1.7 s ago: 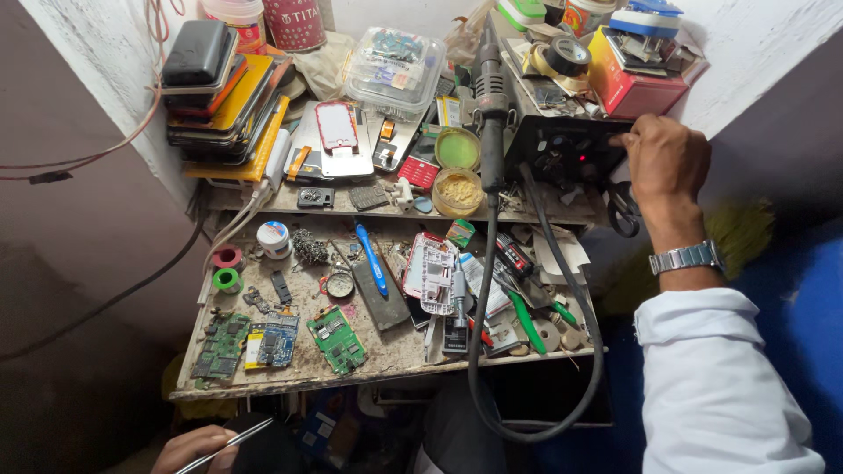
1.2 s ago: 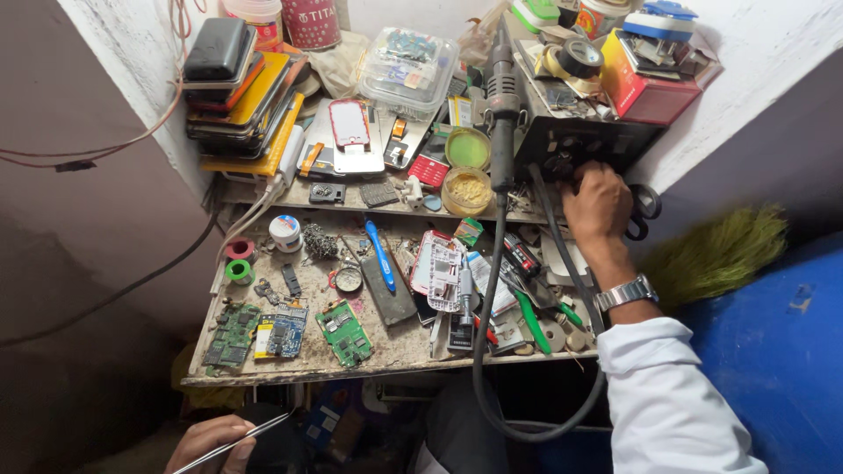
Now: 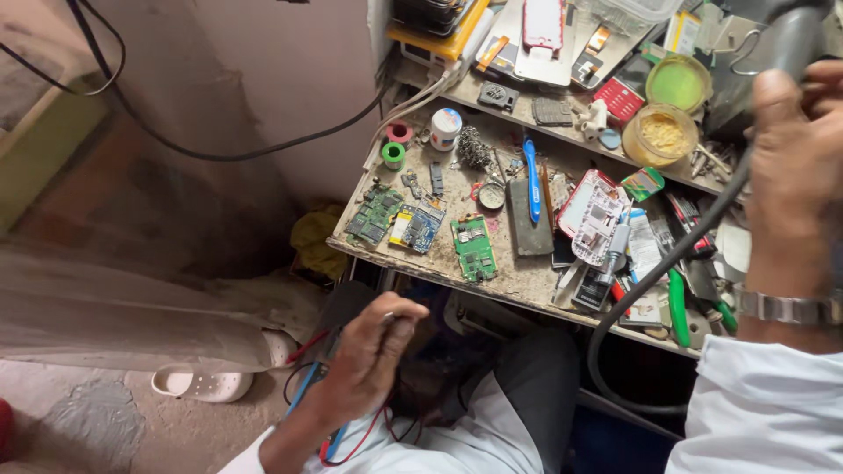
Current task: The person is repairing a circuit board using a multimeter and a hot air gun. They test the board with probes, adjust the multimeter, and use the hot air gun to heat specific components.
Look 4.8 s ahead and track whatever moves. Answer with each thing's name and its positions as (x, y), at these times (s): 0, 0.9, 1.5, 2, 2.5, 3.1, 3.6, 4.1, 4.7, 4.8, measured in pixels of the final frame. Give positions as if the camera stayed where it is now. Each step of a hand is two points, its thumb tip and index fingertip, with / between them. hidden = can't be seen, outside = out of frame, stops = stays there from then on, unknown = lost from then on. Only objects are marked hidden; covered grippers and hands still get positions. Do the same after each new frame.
gray hot air gun: (796, 29) (596, 309) (676, 319) (586, 249) (575, 243) (572, 242) stops
metal tweezers: (391, 319) (584, 332) (410, 283) (420, 262) (428, 267) stops
left hand: (415, 323)/(425, 312) (597, 354)/(615, 362) (414, 269)/(441, 270) (441, 270)/(432, 253) (447, 272)/(441, 257) stops
right hand: (758, 95)/(797, 83) (556, 410)/(581, 375) (743, 338)/(706, 308) (601, 226)/(629, 220) (584, 219)/(609, 211) (580, 208)/(606, 207) (577, 210)/(599, 211) stops

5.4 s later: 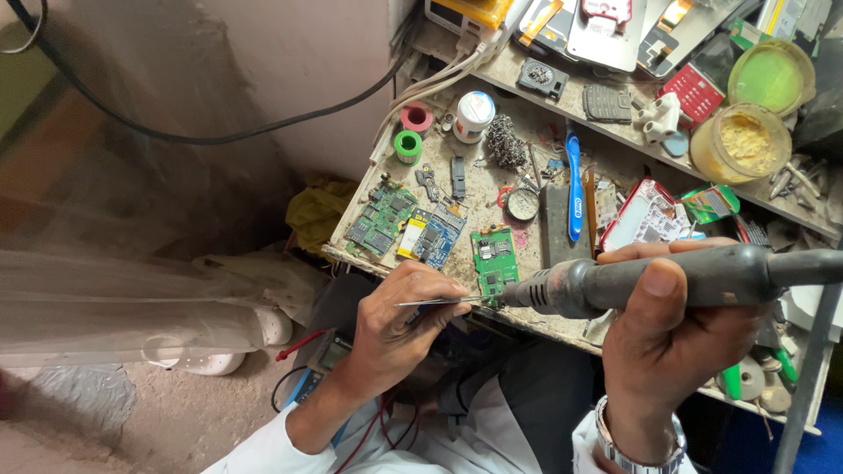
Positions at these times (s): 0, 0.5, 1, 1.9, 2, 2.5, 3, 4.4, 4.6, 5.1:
gray hot air gun: (622, 286) (624, 286) (622, 286) (619, 280) (619, 280) (621, 278) (622, 278) (798, 219) (832, 218) outside
metal tweezers: (443, 302) (444, 302) (444, 302) (443, 298) (443, 298) (440, 295) (440, 297) (418, 296) (415, 294) (406, 287)
left hand: (466, 308)/(461, 292) (467, 308)/(460, 292) (465, 308)/(461, 292) (465, 304)/(458, 288) (465, 304)/(458, 288) (464, 302)/(457, 286) (466, 303)/(458, 286) (443, 300)/(435, 287) (440, 301)/(433, 286) (436, 295)/(433, 281)
right hand: (659, 266)/(679, 258) (661, 271)/(688, 260) (659, 267)/(678, 260) (655, 257)/(676, 253) (654, 258)/(673, 254) (659, 262)/(676, 256) (660, 259)/(679, 251) outside/(815, 248) outside/(824, 231) outside

